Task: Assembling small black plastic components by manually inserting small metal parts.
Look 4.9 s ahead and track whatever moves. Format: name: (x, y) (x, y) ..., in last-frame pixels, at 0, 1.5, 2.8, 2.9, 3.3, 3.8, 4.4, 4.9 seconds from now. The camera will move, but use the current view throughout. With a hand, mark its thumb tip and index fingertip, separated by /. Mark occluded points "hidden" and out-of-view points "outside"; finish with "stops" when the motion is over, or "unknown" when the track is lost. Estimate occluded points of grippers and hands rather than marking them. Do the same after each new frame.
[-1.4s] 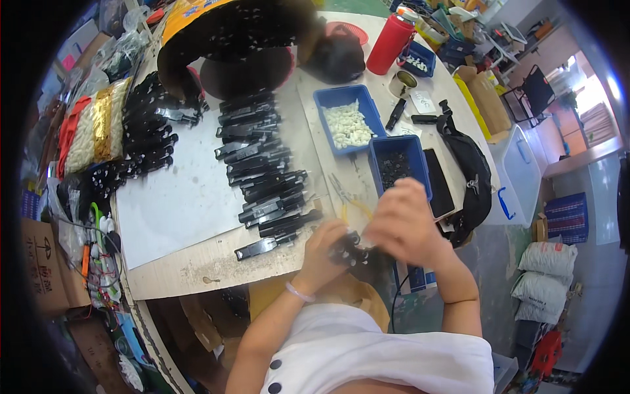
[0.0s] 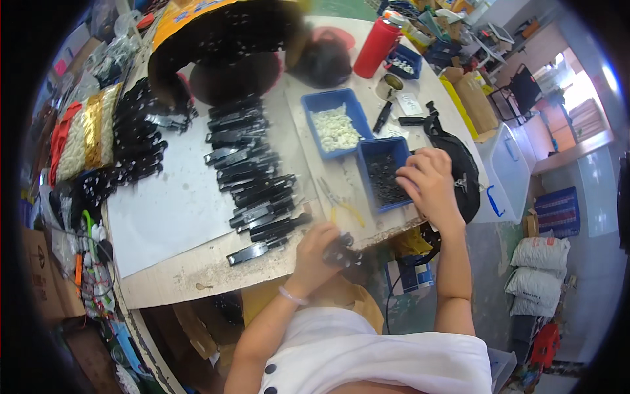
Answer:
right hand: (401, 183)/(403, 177) (365, 262)/(356, 255) (507, 374)/(546, 355) (511, 377)/(551, 352) (425, 240)/(413, 220) (334, 123)/(338, 122) (354, 246)/(360, 237) (354, 248)/(356, 239)

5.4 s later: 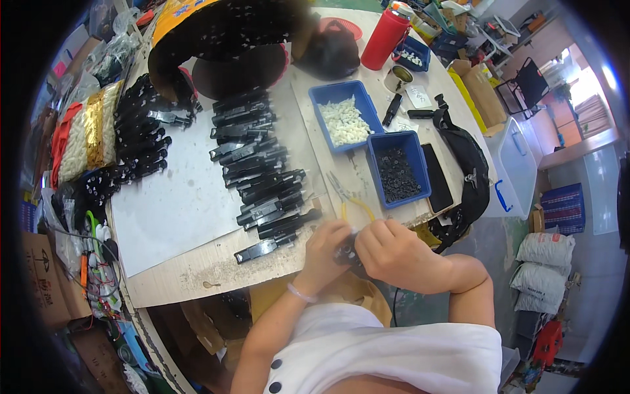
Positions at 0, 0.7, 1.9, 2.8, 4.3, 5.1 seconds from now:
first bundle of black plastic components: (346, 251) (353, 243) (349, 248) (334, 243) stops
left hand: (354, 254)/(350, 229) (356, 251)/(351, 225) (351, 252)/(347, 227) (346, 242)/(332, 226) (353, 243)/(337, 220) (349, 240)/(339, 223)
right hand: (380, 251)/(378, 242) (339, 124)/(345, 122) (370, 257)/(369, 250) (369, 222)/(369, 216) (361, 254)/(348, 248) (366, 257)/(363, 245)

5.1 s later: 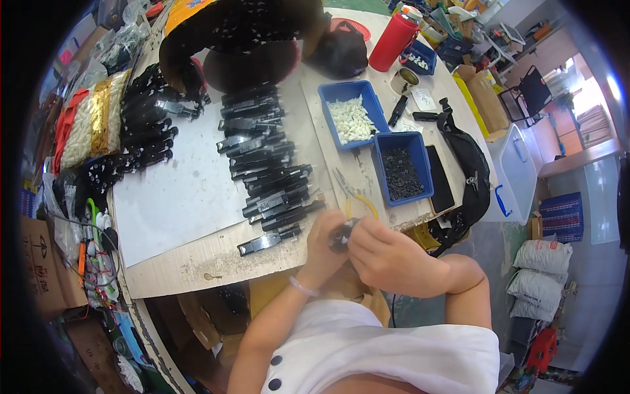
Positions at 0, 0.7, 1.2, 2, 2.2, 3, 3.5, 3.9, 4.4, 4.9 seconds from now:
first bundle of black plastic components: (341, 237) (346, 230) (349, 232) (348, 239) (340, 240) (344, 236) (277, 133) hidden hidden hidden
left hand: (353, 236)/(344, 218) (356, 241)/(343, 216) (358, 240)/(345, 218) (361, 242)/(349, 216) (357, 238)/(347, 216) (360, 236)/(344, 213) (278, 149)/(282, 110) (271, 143)/(257, 100) (136, 179)/(138, 145) (149, 165)/(145, 144)
right hand: (371, 253)/(369, 241) (341, 127)/(351, 121) (370, 186)/(366, 182) (359, 240)/(353, 234) (360, 238)/(356, 233) (359, 234)/(358, 226) (329, 240)/(331, 241) (328, 231)/(332, 234) stops

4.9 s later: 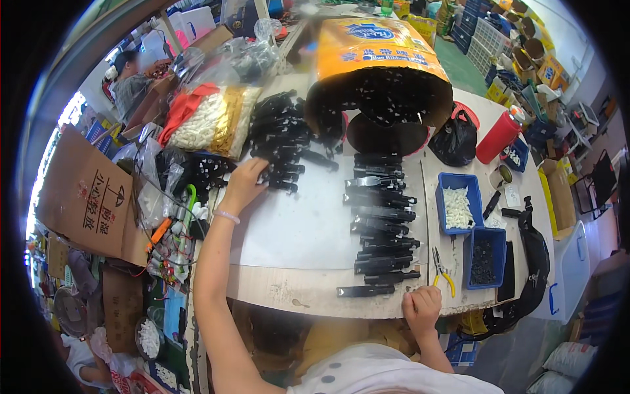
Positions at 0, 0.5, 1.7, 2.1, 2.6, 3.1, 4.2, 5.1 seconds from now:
second bundle of black plastic components: (250, 174) (257, 158) (290, 275) (306, 273) (310, 283) (294, 283) (427, 293) (417, 298)
left hand: (263, 184)/(266, 165) (267, 166)/(266, 146) (312, 276)/(294, 259) (326, 278)/(309, 256) (332, 292)/(318, 255) (318, 286)/(304, 271) (433, 301)/(430, 278) (423, 309)/(421, 284)
right hand: (406, 295)/(410, 298) (404, 293)/(408, 297) (353, 312)/(369, 269) (318, 317)/(332, 267) (328, 297)/(328, 271) (368, 309)/(366, 288) (480, 254)/(483, 253) (447, 295)/(450, 293)

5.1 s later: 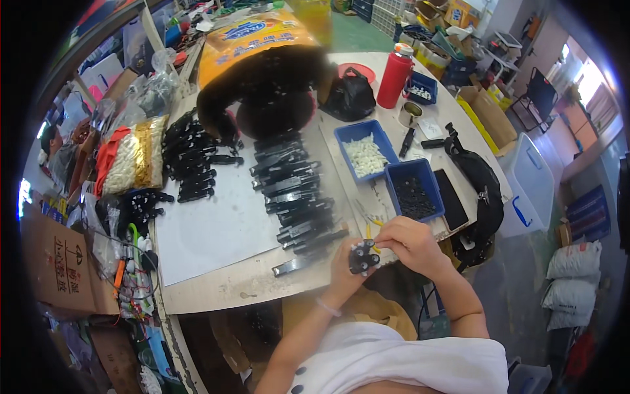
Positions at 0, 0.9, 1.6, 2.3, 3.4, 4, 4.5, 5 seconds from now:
right hand: (383, 241)/(383, 238) (382, 256)/(379, 245) (413, 208)/(415, 202) (410, 210)/(412, 208) (380, 268)/(385, 263) (384, 267)/(382, 258) stops

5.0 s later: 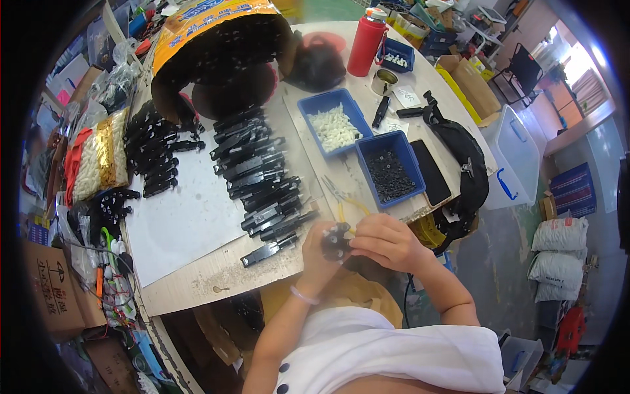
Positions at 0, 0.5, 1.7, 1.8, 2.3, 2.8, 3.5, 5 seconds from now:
right hand: (358, 251)/(356, 241) (361, 254)/(358, 244) (390, 185)/(391, 181) (387, 186)/(388, 182) (385, 175)/(387, 174) (388, 180)/(385, 178) (349, 239)/(341, 234) (354, 248)/(351, 240)

